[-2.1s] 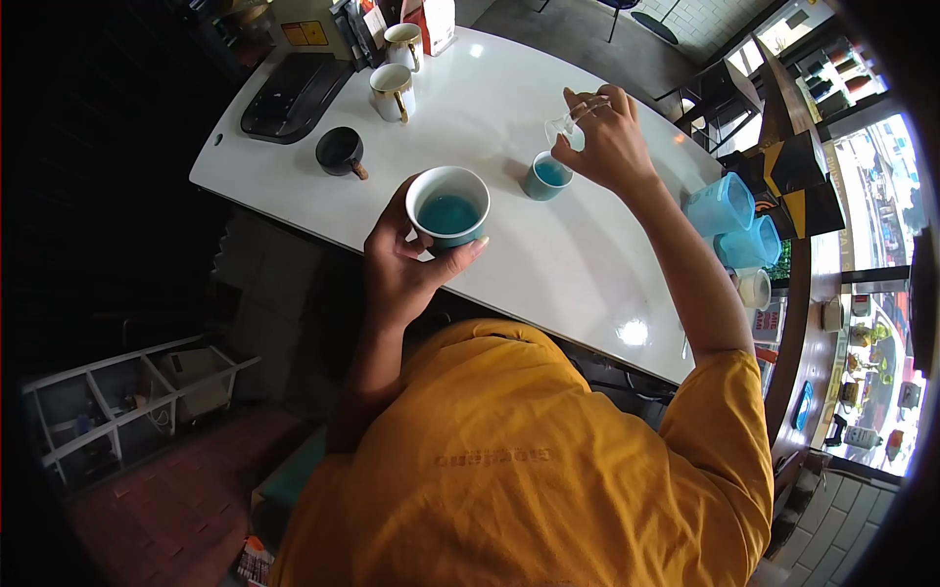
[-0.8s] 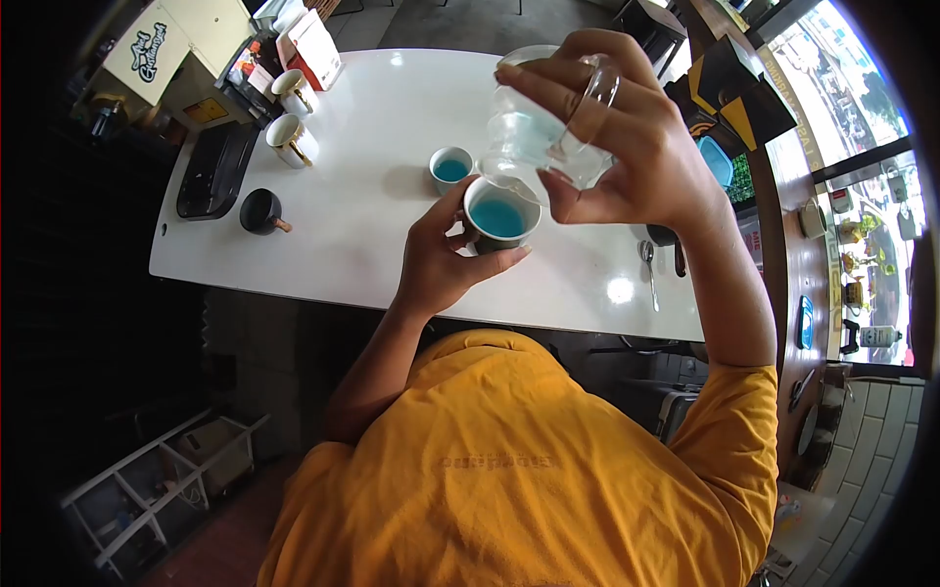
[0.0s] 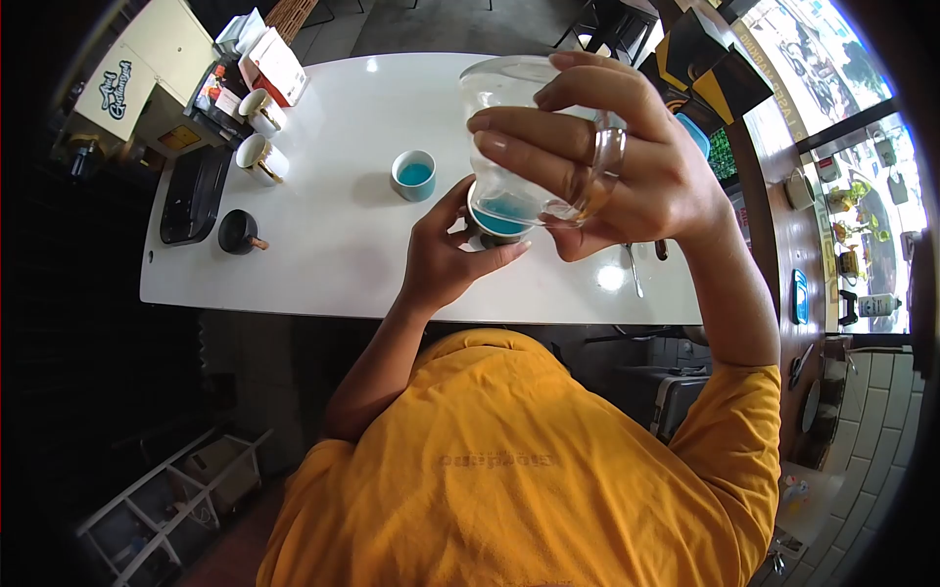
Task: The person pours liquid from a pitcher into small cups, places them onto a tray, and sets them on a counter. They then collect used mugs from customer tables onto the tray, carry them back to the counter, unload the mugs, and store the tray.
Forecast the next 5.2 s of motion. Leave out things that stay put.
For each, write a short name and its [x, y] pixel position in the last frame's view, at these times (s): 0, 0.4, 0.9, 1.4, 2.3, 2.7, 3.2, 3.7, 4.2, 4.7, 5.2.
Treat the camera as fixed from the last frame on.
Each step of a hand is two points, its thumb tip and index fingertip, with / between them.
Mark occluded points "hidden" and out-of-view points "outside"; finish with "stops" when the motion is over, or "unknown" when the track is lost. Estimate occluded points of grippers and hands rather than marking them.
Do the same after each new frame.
teal cup with white interior: [499, 220] [513, 210] [482, 188] [476, 179] stops
clear glass pitcher: [532, 139] [596, 120] [603, 226] [587, 254] [581, 240] stops
left hand: [519, 249]/[492, 184] [533, 245]/[511, 183] [504, 205]/[472, 171] [500, 187]/[472, 164] [475, 207]/[443, 193] [430, 189]/[420, 188] [379, 194]/[385, 200] [336, 233]/[344, 239] [346, 451]/[351, 445] outside outside
right hand: [554, 188]/[495, 142] [605, 159]/[593, 81] [622, 226]/[645, 189] [608, 247]/[621, 221] [609, 233]/[616, 216] [615, 235]/[613, 225] [594, 257]/[612, 254] [577, 250]/[611, 264] [491, 320]/[497, 296] [340, 482]/[330, 473] [335, 569]/[315, 556]

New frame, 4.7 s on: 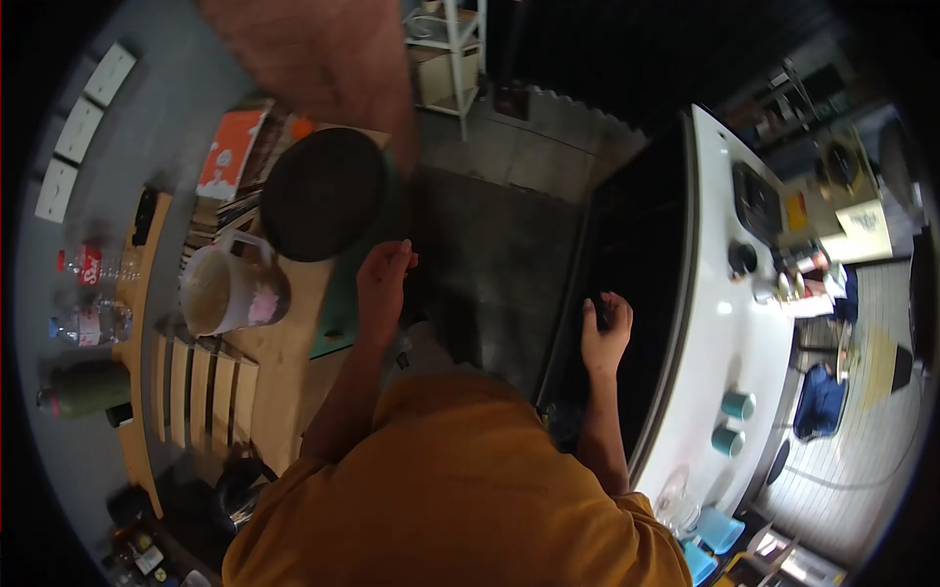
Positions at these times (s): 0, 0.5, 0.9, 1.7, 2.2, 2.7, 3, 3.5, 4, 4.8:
teal cup with white interior: [737, 405] [737, 405] [737, 405] [737, 405] [737, 405] [737, 405] [737, 405] [737, 405] [737, 409] [742, 368]
round dark brown tray: [325, 194] [325, 194] [326, 199] [487, 112] [582, 250] [690, 356] [696, 363] [701, 349] [715, 346] [717, 363]
left hand: [403, 247]/[409, 249] [261, 241]/[287, 250] [253, 265]/[278, 263] [381, 96]/[393, 103] [508, 169]/[500, 171] [670, 274]/[660, 271] [683, 287]/[669, 280] [690, 271]/[678, 273] [698, 281]/[693, 279] [694, 301]/[690, 290]
right hand: [591, 303]/[605, 297] [384, 189]/[404, 167] [378, 189]/[385, 184] [593, 145]/[581, 138] [644, 334]/[655, 323] [697, 427]/[699, 421] [699, 424]/[701, 422] [703, 410]/[702, 420] [741, 389]/[738, 422] [739, 357]/[750, 376]

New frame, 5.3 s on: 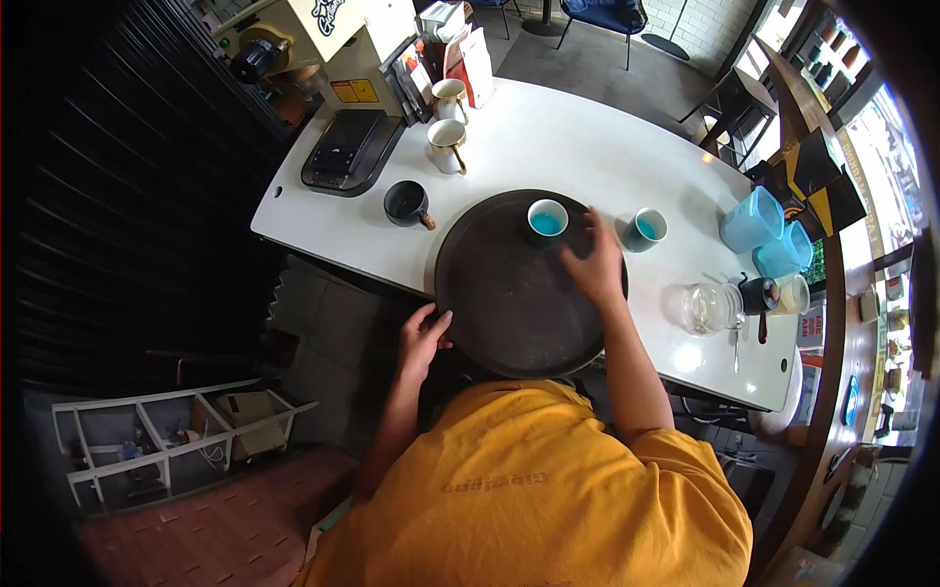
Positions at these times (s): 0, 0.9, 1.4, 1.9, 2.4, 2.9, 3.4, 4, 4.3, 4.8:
teal cup with white interior: [643, 230] [643, 238] [557, 282] [542, 295] [542, 295] [551, 304] [553, 355] [303, 414] [222, 409] [169, 324]
teal cup with white interior: [546, 223] [546, 223] [546, 223] [546, 223] [546, 223] [567, 214] [541, 219] [252, 306] [187, 330] [151, 274]
round dark brown tray: [529, 285] [532, 286] [543, 275] [547, 273] [555, 272] [568, 281] [550, 303] [273, 376] [199, 381] [155, 298]
left hand: [449, 314]/[440, 303] [463, 335]/[454, 324] [472, 317]/[459, 307] [466, 299]/[454, 301] [462, 240]/[450, 243] [463, 248]/[450, 250] [432, 309]/[422, 306] [249, 412]/[242, 400] [196, 421]/[191, 409] [151, 348]/[151, 342]
right hand: [563, 247]/[599, 206] [621, 244]/[659, 233] [539, 299]/[569, 265] [536, 325]/[562, 272] [621, 266]/[636, 255] [643, 266]/[644, 255] [649, 255]/[642, 239] [348, 265]/[346, 252] [245, 286]/[247, 278] [190, 231]/[194, 230]

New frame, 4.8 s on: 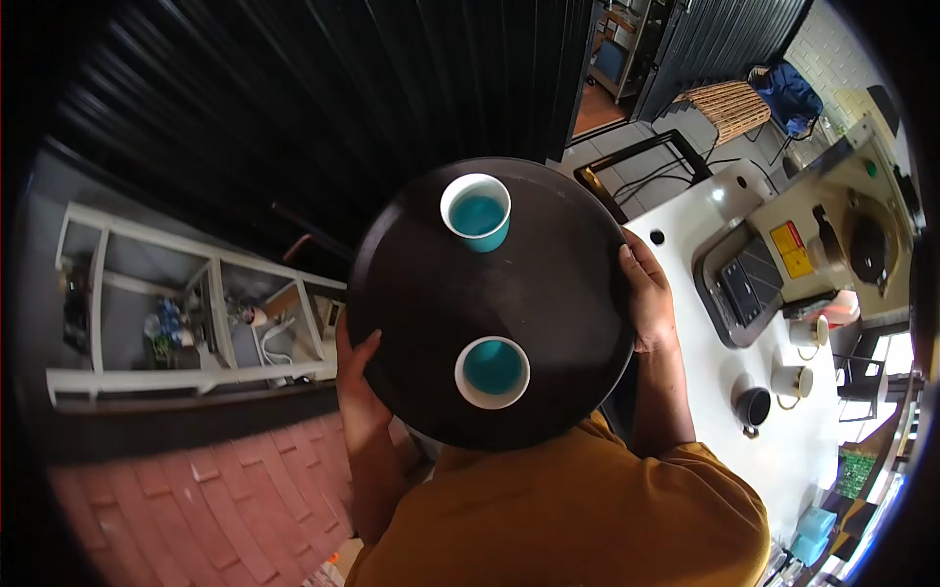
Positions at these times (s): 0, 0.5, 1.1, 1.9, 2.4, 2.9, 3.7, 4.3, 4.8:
teal cup with white interior: [492, 371] [475, 125] [550, 40] [688, 48] [710, 55] [751, 59] [791, 94] [853, 175] [883, 241]
teal cup with white interior: [477, 213] [511, 46] [625, 27] [761, 79] [771, 74] [797, 87] [828, 115] [879, 203] [899, 267]
round dark brown tray: [493, 304] [493, 84] [580, 34] [721, 63] [736, 64] [769, 74] [804, 102] [862, 189] [887, 251]
left hand: [377, 338]/[360, 299] [407, 100]/[406, 88] [541, 17]/[553, 20] [712, 43]/[722, 56] [737, 54]/[744, 67] [763, 61]/[770, 74] [801, 93]/[802, 100] [853, 173]/[855, 181] [882, 228]/[882, 237]
right hand: [628, 245]/[611, 230] [607, 100]/[610, 105] [644, 86]/[670, 107] [725, 110]/[748, 143] [740, 89]/[754, 121] [782, 104]/[792, 127] [817, 135]/[819, 146] [873, 222]/[872, 234] [905, 274]/[910, 290]

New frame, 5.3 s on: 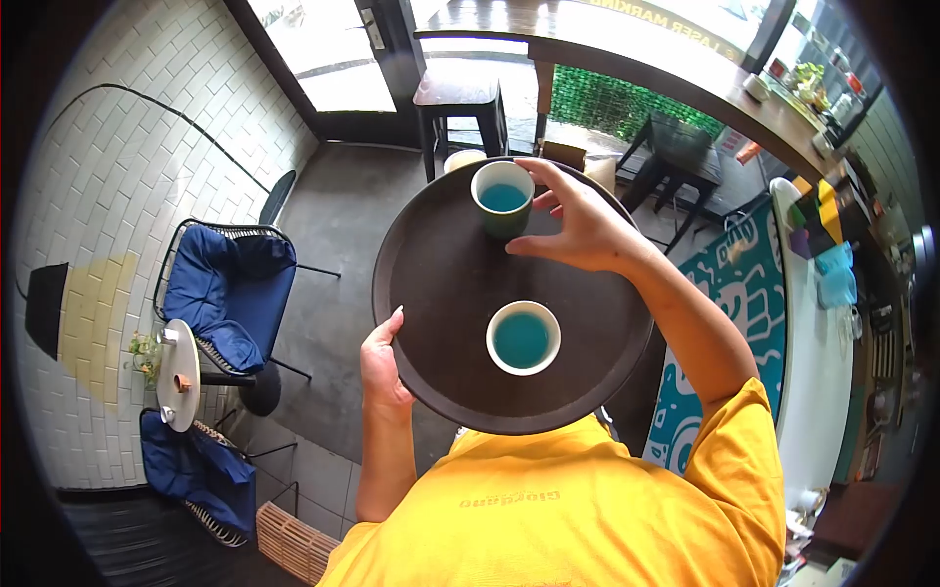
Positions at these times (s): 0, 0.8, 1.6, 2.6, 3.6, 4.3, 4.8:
teal cup with white interior: [523, 338] [469, 105] [385, 100] [430, 94] [578, 29] [638, 25] [632, 22]
teal cup with white interior: [502, 198] [443, 27] outside stops
round dark brown tray: [511, 296] [461, 85] [387, 83] [426, 77] [525, 90] [555, 85] [565, 87]
left hand: [400, 309]/[428, 298] [388, 100]/[407, 93] [326, 102]/[338, 99] [361, 92]/[377, 89] [456, 85]/[473, 85] [505, 77]/[509, 82] [524, 83]/[523, 87]
right hand: [516, 249]/[519, 159] [442, 36]/[447, 23] [440, 2]/outside [450, 1]/outside [567, 40]/[574, 18] [627, 25]/[640, 23] [622, 24]/[637, 19]

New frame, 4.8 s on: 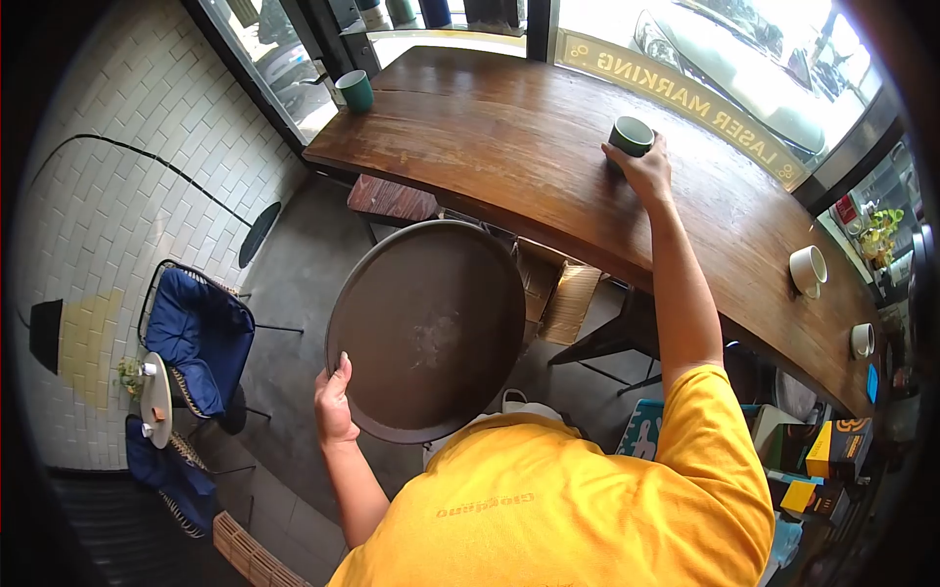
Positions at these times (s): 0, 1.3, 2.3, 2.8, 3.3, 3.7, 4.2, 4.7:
round dark brown tray: [426, 332] [430, 405] [631, 478] [670, 371] [678, 366] [610, 395] [406, 441] [307, 446]
large cream mug: [808, 270] [808, 270] [808, 270] [808, 270] [808, 270] [800, 271] [514, 318] [378, 305]
left hand: [339, 358]/[351, 347] [323, 355]/[354, 347] [536, 455]/[552, 430] [586, 332]/[590, 309] [612, 380]/[611, 362] [528, 456]/[530, 436] [351, 492]/[365, 488] [271, 494]/[278, 487]
right hand: [605, 148]/[643, 132] [538, 478]/[527, 455] [701, 517]/[690, 498] [822, 330]/[816, 324] [819, 281]/[802, 282] [820, 294]/[798, 298] [550, 333]/[536, 343] [387, 307]/[390, 320]

